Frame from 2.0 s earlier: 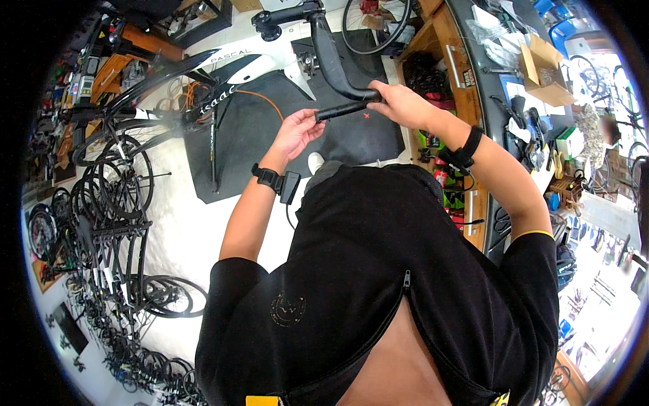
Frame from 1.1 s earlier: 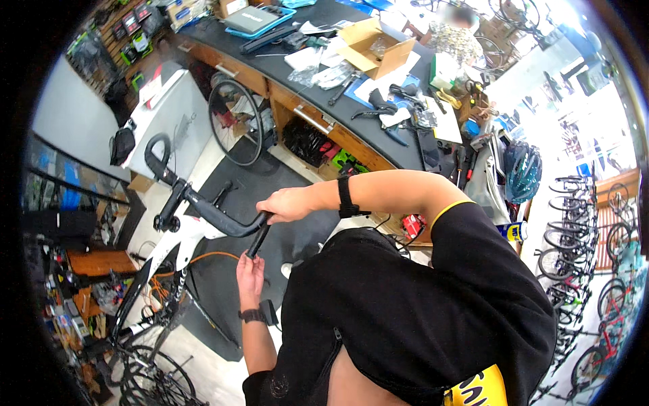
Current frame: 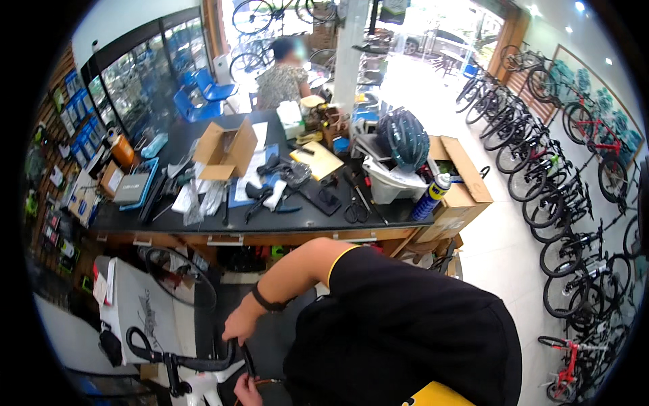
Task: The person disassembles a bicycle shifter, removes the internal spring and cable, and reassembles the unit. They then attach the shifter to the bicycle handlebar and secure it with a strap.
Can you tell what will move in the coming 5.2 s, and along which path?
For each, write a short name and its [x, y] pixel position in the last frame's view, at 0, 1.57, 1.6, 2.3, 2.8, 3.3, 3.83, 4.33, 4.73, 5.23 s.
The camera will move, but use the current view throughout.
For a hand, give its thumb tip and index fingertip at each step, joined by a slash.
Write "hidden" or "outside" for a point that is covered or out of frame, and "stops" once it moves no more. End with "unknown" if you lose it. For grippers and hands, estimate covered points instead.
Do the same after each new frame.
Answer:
left hand: [252, 378]/[250, 375] [252, 378]/[249, 376] [252, 378]/[249, 376] [247, 374]/[251, 377] [248, 375]/[250, 377] [247, 376]/[250, 380] [247, 379]/[248, 382] [250, 382]/[249, 390] [247, 376]/[253, 384] [251, 380]/[256, 383]

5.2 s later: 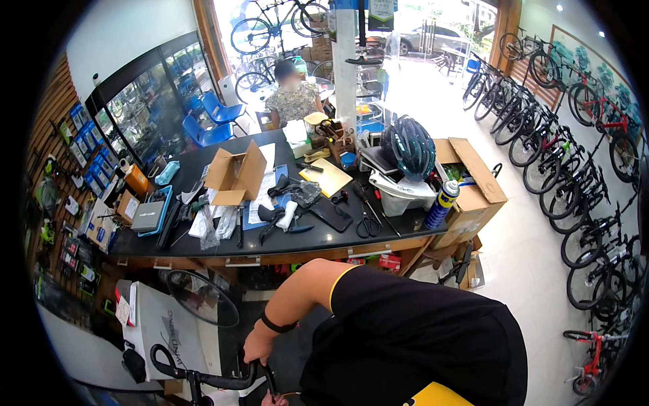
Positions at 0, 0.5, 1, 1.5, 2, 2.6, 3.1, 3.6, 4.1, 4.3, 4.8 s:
left hand: [271, 394]/[275, 396] [277, 398]/[276, 395] [275, 397]/[275, 394] [270, 396]/[273, 399] [273, 395]/[275, 391] [267, 383]/[271, 379] [264, 385]/[263, 385] [267, 383]/[266, 380] [272, 383]/[272, 378] [273, 382]/[277, 379] [273, 386]/[279, 382]
right hand: [267, 367]/[254, 361] [269, 369]/[257, 363] [271, 370]/[257, 364] [271, 370]/[257, 364] [269, 367]/[256, 361] [262, 356]/[254, 349] [257, 363]/[245, 354] [260, 355]/[245, 348] [264, 356]/[253, 349] [268, 356]/[257, 351] [269, 361]/[257, 353]

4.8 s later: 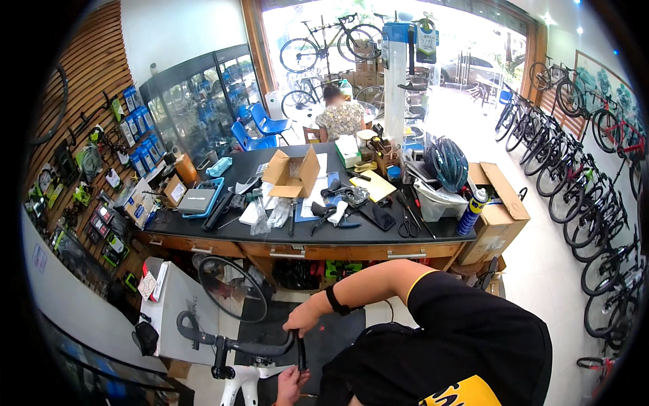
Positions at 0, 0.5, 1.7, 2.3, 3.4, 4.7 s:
black drop handlebar: [234, 345] [234, 345] [234, 344] [233, 344] [233, 344] [224, 371]
left hand: [299, 369]/[305, 367] [298, 372]/[300, 369] [297, 371]/[298, 367] [296, 371]/[296, 368] [300, 370]/[303, 367] [298, 392]/[302, 391]
right hand: [303, 339]/[292, 331] [304, 339]/[292, 331] [299, 337]/[287, 329] [300, 338]/[287, 329] [301, 338]/[296, 330] [374, 234]/[388, 220]

